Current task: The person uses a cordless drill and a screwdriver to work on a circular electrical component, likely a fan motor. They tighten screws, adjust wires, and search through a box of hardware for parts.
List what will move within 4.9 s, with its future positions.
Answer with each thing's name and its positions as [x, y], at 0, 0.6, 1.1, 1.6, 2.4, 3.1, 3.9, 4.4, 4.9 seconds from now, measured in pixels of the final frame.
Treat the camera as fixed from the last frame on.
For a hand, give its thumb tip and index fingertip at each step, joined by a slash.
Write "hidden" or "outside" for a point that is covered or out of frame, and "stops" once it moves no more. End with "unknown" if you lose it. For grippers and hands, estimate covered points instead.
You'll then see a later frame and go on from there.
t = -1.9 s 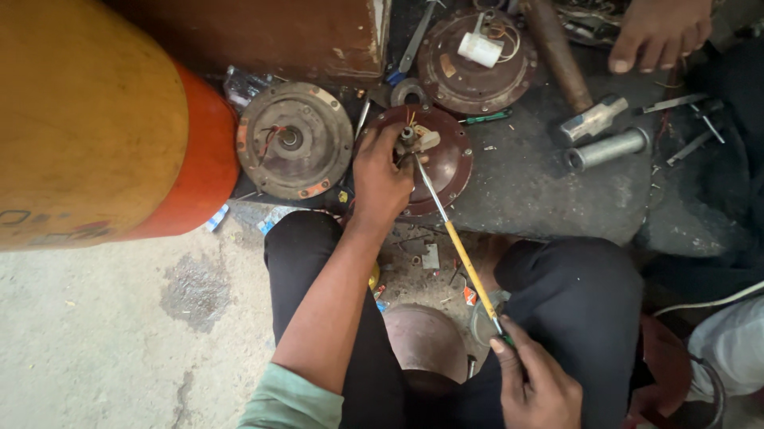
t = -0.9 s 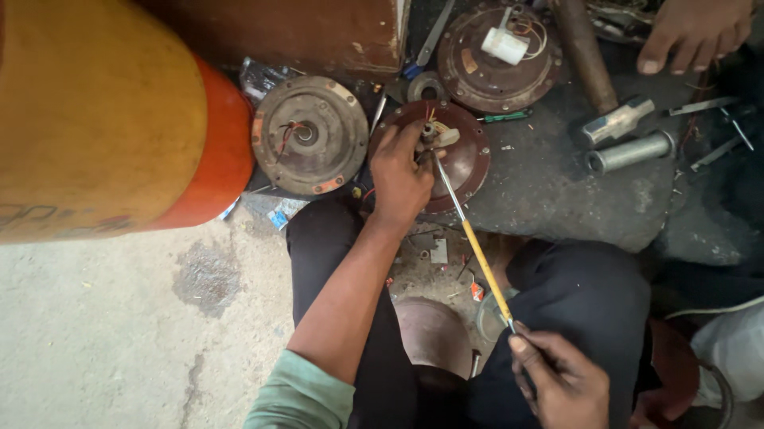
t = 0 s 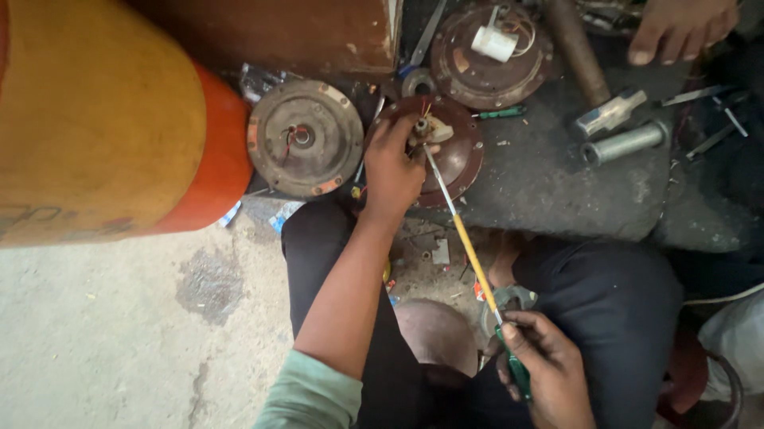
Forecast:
long screwdriver with green handle and yellow sleeve: [476, 266] [474, 264] [470, 262] [474, 261] [468, 272] [487, 270] [498, 260] [468, 269] [467, 272]
right hand: [508, 331]/[500, 322] [493, 333]/[504, 316] [490, 328]/[497, 316] [500, 330]/[497, 322] [491, 345]/[487, 328] [496, 357]/[496, 334] [497, 342]/[498, 321] [480, 353]/[484, 325] [479, 353]/[484, 325]

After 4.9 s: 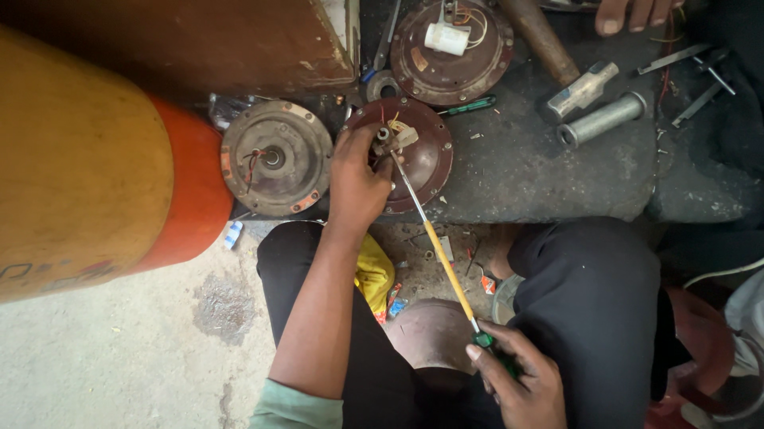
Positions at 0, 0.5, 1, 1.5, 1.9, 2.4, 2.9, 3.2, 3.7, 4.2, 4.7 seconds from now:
long screwdriver with green handle and yellow sleeve: [450, 273] [451, 272] [459, 265] [459, 263] [465, 262] [522, 245] [518, 198] [516, 131] [488, 109] stops
left hand: [387, 159]/[381, 128] [385, 159]/[380, 127] [383, 156]/[379, 124] [384, 152]/[381, 124] [380, 155]/[378, 123] [379, 162]/[384, 125] [382, 161]/[372, 138] [400, 169]/[374, 151] [386, 172]/[375, 142] [386, 163]/[376, 116] [385, 162]/[381, 133]
right hand: [474, 354]/[477, 325] [474, 351]/[481, 320] [490, 334]/[493, 307] [495, 330]/[495, 309] [510, 328]/[499, 312] [525, 331]/[533, 305] [495, 267]/[517, 232] [479, 223]/[505, 165] [388, 177]/[403, 149] [403, 169]/[404, 128] [402, 158]/[404, 138]

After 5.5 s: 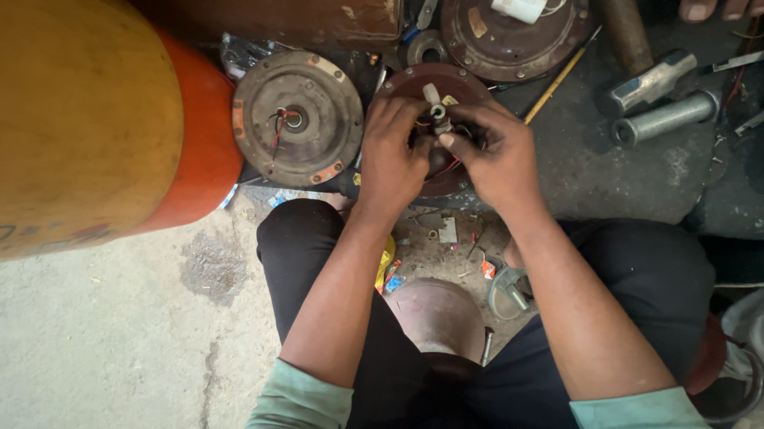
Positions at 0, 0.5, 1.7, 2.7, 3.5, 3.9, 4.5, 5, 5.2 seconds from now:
left hand: [423, 139]/[427, 106] [433, 139]/[428, 102] [424, 132]/[395, 92] [426, 123]/[427, 101] [421, 107]/[420, 103] [421, 108]/[425, 102] [415, 110]/[425, 94] [411, 106]/[423, 97] [426, 123]/[421, 104]
right hand: [445, 141]/[448, 112] [451, 143]/[450, 117] [487, 110]/[489, 95] [447, 131]/[452, 99] [448, 147]/[451, 124] [448, 151]/[464, 103] [447, 135]/[459, 105] [450, 128]/[459, 98] [444, 136]/[457, 101]

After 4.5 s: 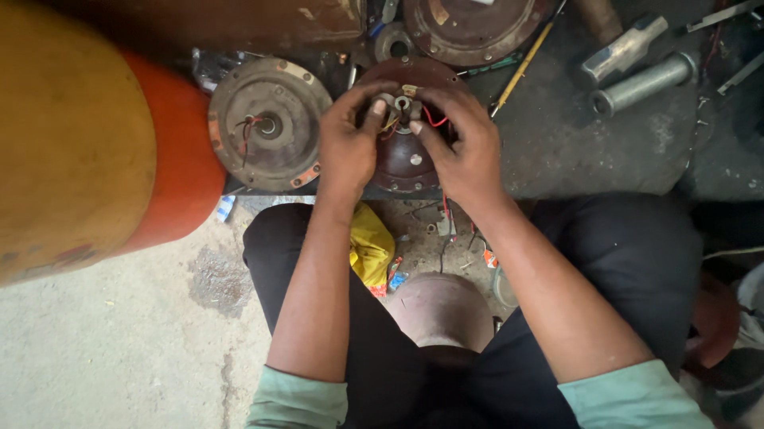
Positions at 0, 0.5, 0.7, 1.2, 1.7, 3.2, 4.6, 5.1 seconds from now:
long screwdriver with green handle and yellow sleeve: [519, 72] [519, 72] [519, 72] [519, 72] [519, 72] [485, 256] [472, 255] [467, 257]
left hand: [385, 103]/[393, 86] [379, 100]/[390, 89] [395, 115]/[389, 97] [400, 115]/[392, 103] [394, 116]/[372, 85] [408, 126]/[394, 90] stops
right hand: [415, 124]/[422, 93] [417, 118]/[422, 86] [413, 126]/[420, 90] [414, 128]/[422, 95] [453, 133]/[464, 100] [506, 353]/[527, 321] [496, 343]/[513, 317] [489, 347]/[502, 322]

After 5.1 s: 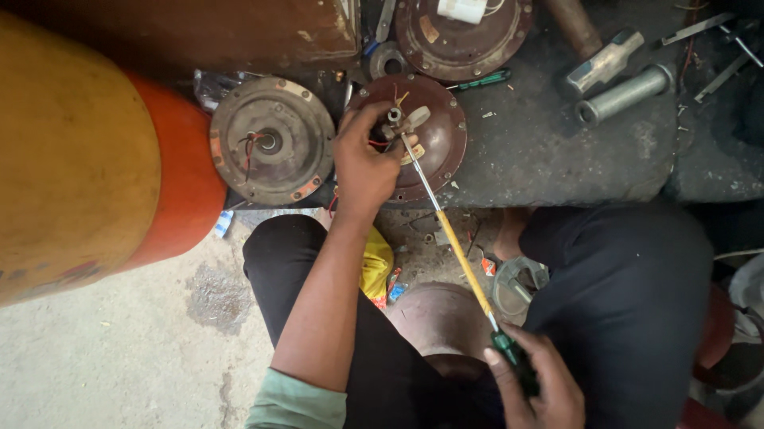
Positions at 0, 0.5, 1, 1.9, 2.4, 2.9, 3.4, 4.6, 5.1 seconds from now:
long screwdriver with green handle and yellow sleeve: [466, 265] [469, 260] [470, 260] [470, 256] [473, 259] [475, 256] [469, 257] [526, 203] [506, 86]
left hand: [409, 140]/[394, 107] [396, 136]/[388, 106] [397, 138]/[392, 103] [394, 138]/[389, 105] [397, 140]/[389, 106] [394, 141]/[389, 107] [398, 139]/[390, 106] [396, 141]/[395, 103] [394, 143]/[393, 111]
right hand: [491, 353]/[503, 327] [498, 336]/[507, 311] [503, 334]/[506, 312] [514, 322]/[503, 313] [512, 332]/[508, 313] [511, 326]/[514, 307] [504, 325]/[505, 309] [512, 274]/[519, 250] [475, 198]/[499, 144]

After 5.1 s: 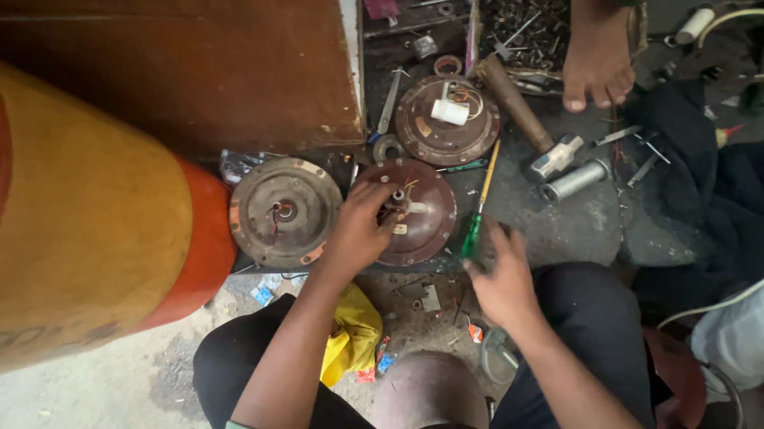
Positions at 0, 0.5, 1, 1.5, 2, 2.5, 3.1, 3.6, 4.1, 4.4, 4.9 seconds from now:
right hand: [466, 262]/[484, 217] [423, 223]/[430, 186] [425, 212]/[425, 185] [428, 203]/[429, 182] [426, 213]/[428, 192] [423, 217]/[425, 202] [423, 219]/[424, 202] [423, 212]/[423, 195] [423, 213]/[424, 189] [422, 216]/[426, 182] [432, 225]/[445, 178]

